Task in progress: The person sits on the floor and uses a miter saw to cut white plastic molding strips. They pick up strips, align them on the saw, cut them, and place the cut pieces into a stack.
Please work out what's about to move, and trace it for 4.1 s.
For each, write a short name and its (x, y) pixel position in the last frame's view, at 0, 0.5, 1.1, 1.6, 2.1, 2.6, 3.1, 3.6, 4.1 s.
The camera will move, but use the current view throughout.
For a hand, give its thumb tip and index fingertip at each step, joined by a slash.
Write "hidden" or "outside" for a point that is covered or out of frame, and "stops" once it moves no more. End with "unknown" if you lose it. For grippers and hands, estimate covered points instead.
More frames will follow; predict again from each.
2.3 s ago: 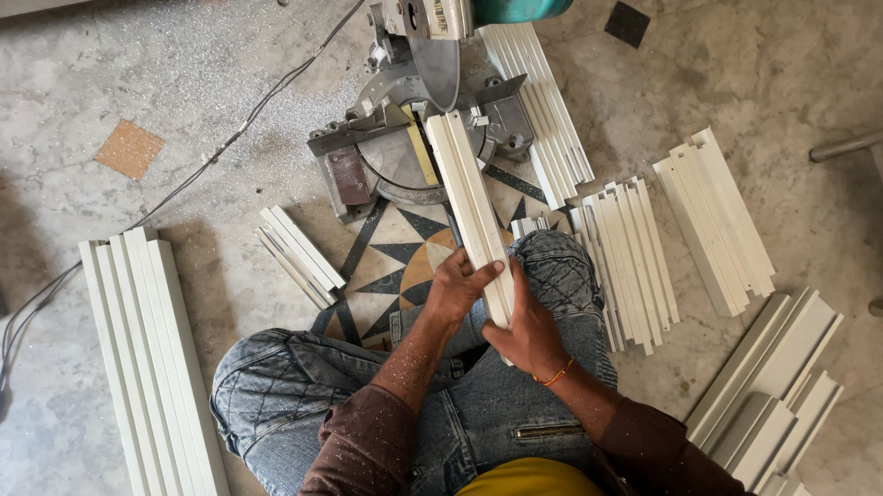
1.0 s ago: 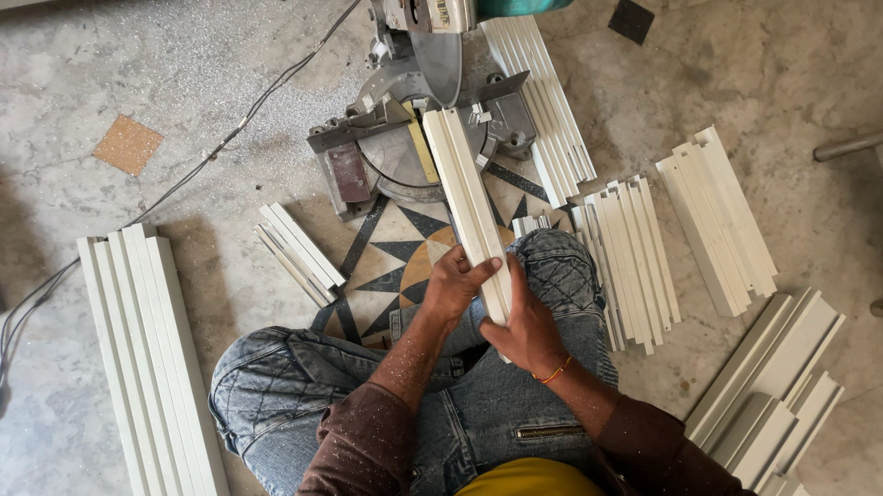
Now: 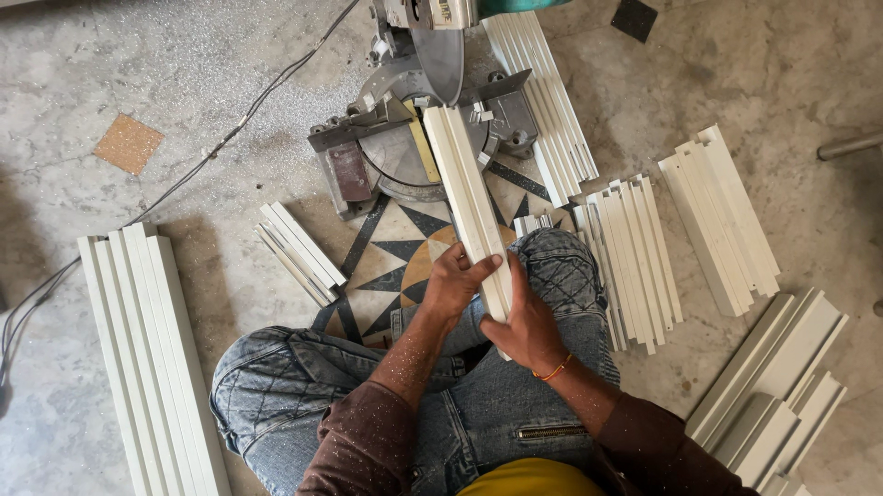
left hand: (495, 259)/(487, 248) (498, 257)/(490, 247) (495, 256)/(485, 245) (496, 255)/(487, 244) (508, 258)/(500, 252) (513, 253)/(506, 247) stops
right hand: (487, 319)/(513, 248) (488, 316)/(519, 248) (487, 315)/(513, 245) (489, 317)/(514, 246) (500, 320)/(524, 249) (504, 316)/(534, 245) stops

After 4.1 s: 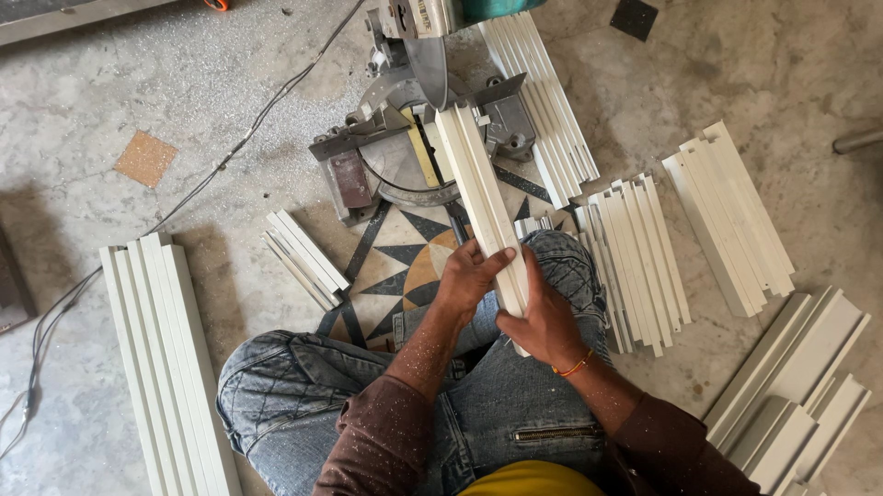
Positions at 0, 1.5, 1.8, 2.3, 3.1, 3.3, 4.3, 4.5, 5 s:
white plastic molding strip: (490, 227) (469, 236) (468, 230) (466, 222) (468, 216) (468, 218) (487, 219) stops
left hand: (510, 252)/(502, 246) (480, 251)/(484, 250) (474, 242)/(478, 241) (475, 233)/(478, 234) (476, 226)/(478, 229) (476, 228)/(479, 230) (495, 225)/(492, 231) stops
right hand: (501, 316)/(529, 243) (492, 306)/(501, 254) (493, 288)/(494, 247) (495, 278)/(496, 238) (498, 271)/(497, 232) (497, 274)/(498, 236) (506, 280)/(510, 230) stops

